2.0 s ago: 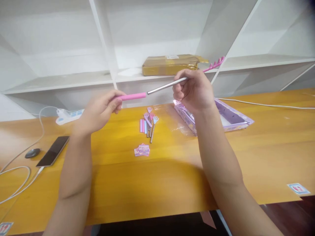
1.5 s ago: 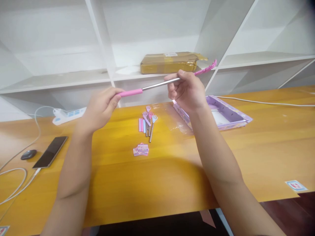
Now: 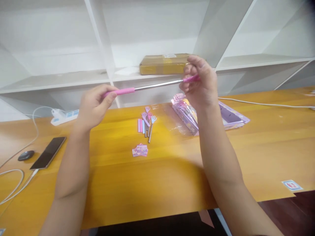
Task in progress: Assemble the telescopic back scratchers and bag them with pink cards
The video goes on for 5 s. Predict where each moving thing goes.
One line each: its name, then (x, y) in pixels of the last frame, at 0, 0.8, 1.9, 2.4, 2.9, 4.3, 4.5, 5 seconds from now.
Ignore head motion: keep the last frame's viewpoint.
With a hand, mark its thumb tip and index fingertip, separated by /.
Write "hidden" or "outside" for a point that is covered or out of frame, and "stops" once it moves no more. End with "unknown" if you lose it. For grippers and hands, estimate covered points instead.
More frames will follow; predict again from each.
pink handle grip: (119, 92) (119, 99) (126, 98) (122, 97) (128, 106) (76, 96) (77, 97) (82, 99)
telescopic metal rod with pink claw: (166, 83) (162, 91) (159, 91) (148, 93) (143, 105) (164, 82) (159, 83) (155, 90)
left hand: (117, 94)/(119, 94) (126, 98)/(120, 98) (133, 102)/(124, 98) (126, 100)/(118, 102) (125, 106)/(122, 112) (77, 96)/(69, 104) (80, 98)/(72, 105) (83, 101)/(76, 107)
right hand: (195, 59)/(189, 62) (178, 71)/(174, 72) (165, 72)/(169, 78) (159, 92)/(153, 93) (149, 106)/(147, 109) (238, 77)/(235, 74) (230, 77)/(227, 75) (218, 85)/(216, 85)

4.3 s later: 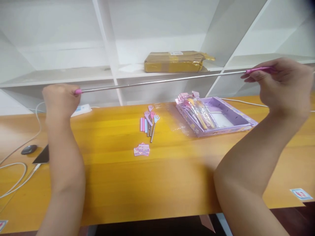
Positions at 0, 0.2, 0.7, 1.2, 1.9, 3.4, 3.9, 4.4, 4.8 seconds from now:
pink handle grip: (78, 92) (80, 92) (84, 95) (89, 99) (128, 108) (106, 97) (76, 95) (85, 95) (85, 95)
telescopic metal rod with pink claw: (170, 80) (164, 81) (160, 87) (156, 92) (140, 108) (146, 95) (159, 89) (163, 85) (159, 86)
left hand: (80, 91)/(70, 99) (82, 93)/(74, 100) (85, 97)/(78, 102) (93, 101)/(84, 108) (125, 107)/(123, 113) (104, 97)/(102, 104) (75, 95)/(74, 102) (83, 96)/(84, 102) (83, 97)/(85, 100)
right hand: (250, 76)/(247, 73) (240, 77)/(238, 74) (226, 85)/(224, 85) (216, 89)/(212, 90) (147, 106)/(150, 113) (178, 93)/(177, 100) (235, 85)/(226, 88) (236, 81)/(227, 81) (238, 84)/(223, 84)

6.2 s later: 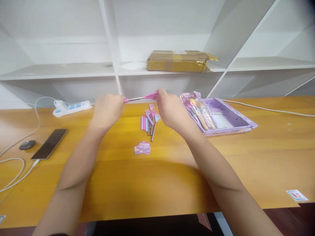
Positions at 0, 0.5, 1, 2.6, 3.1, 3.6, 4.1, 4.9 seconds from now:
pink handle grip: (126, 100) (124, 102) (127, 103) (81, 87) (77, 88) (77, 88) (102, 100) (130, 113)
telescopic metal rod with pink claw: (144, 98) (142, 100) (144, 103) (166, 80) (160, 79) (166, 76) (146, 92) (142, 110)
left hand: (123, 101)/(120, 108) (123, 102)/(119, 110) (125, 102)/(121, 110) (76, 86)/(76, 96) (75, 87)/(79, 96) (78, 91)/(77, 95) unknown
right hand: (157, 101)/(155, 101) (153, 101)/(154, 104) (150, 105)/(152, 105) (237, 79)/(236, 77) (235, 76)/(230, 75) (235, 77)/(238, 63) (173, 96)/(168, 87) unknown

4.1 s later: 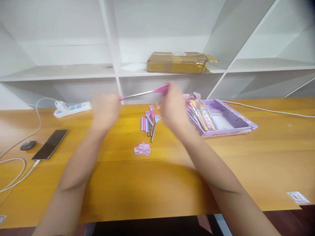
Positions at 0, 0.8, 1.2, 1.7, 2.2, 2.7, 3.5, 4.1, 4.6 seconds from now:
pink handle grip: (102, 100) (130, 114) hidden hidden hidden hidden (163, 106) (163, 116) hidden
telescopic metal rod with pink claw: (146, 92) (142, 110) (139, 107) (147, 111) (157, 96) (149, 92) (170, 69) (142, 100) (143, 100)
clear plastic bag: hidden (170, 114) (165, 110) (167, 101) (154, 107) (156, 107) (135, 92) (121, 84) (120, 83)

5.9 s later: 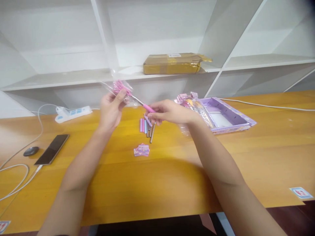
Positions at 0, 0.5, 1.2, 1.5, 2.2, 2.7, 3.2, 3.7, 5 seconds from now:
pink handle grip: (151, 110) (147, 107) (144, 104) (139, 103) (130, 101) (138, 106) (139, 105) (139, 106) (141, 114)
telescopic metal rod with pink claw: (129, 94) (125, 92) (114, 90) (108, 91) (109, 80) (122, 86) (118, 85) (118, 84) (129, 83)
clear plastic bag: (120, 89) (114, 84) (95, 81) (100, 87) (117, 87) (125, 92) (121, 88) (120, 87) (128, 82)
left hand: (129, 90)/(127, 93) (130, 91)/(129, 94) (134, 94)/(133, 96) (143, 101)/(142, 101) (144, 104)/(142, 104) (147, 110)/(147, 111) (148, 113)/(148, 113) (148, 119)/(148, 115) (146, 129)/(149, 122)
right hand: (145, 115)/(145, 112) (149, 116)/(154, 122) (153, 112)/(153, 114) (150, 110)/(151, 107) (147, 124)/(144, 105) (148, 114)/(151, 113) (149, 110)/(154, 109) (145, 114)/(151, 107) (147, 124)/(152, 127)

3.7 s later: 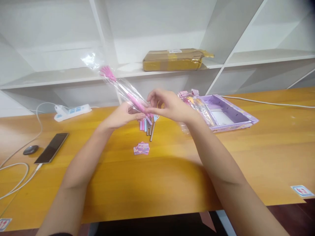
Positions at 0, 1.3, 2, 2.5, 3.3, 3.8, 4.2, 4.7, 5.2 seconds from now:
pink handle grip: (137, 104) (140, 112) (150, 143) (140, 165) (138, 177) stops
telescopic metal rod with pink claw: (115, 81) (126, 79) (151, 118) (139, 136) (135, 145) (135, 146) (137, 147) (140, 144) (140, 145)
clear plastic bag: (118, 84) (126, 79) (150, 124) (140, 142) (136, 154) (135, 154) (137, 154) (140, 154) (140, 155)
pink printed card: hidden hidden hidden hidden (143, 145) (149, 123) (142, 115) (141, 109) (142, 113)
left hand: (147, 117)/(147, 113) (145, 127)/(148, 120) (148, 150)/(151, 146) (136, 121)/(138, 115) (135, 121)/(135, 119) (135, 116)/(137, 116) (137, 113)/(139, 115) (139, 113)/(142, 116) (139, 118)/(142, 116)
right hand: (144, 112)/(150, 104) (146, 122)/(151, 126) (149, 114)/(151, 114) (140, 135)/(137, 134) (146, 154)/(147, 145) (152, 128)/(159, 128) (144, 115)/(154, 121) (146, 108)/(153, 113) (145, 111)/(152, 114)

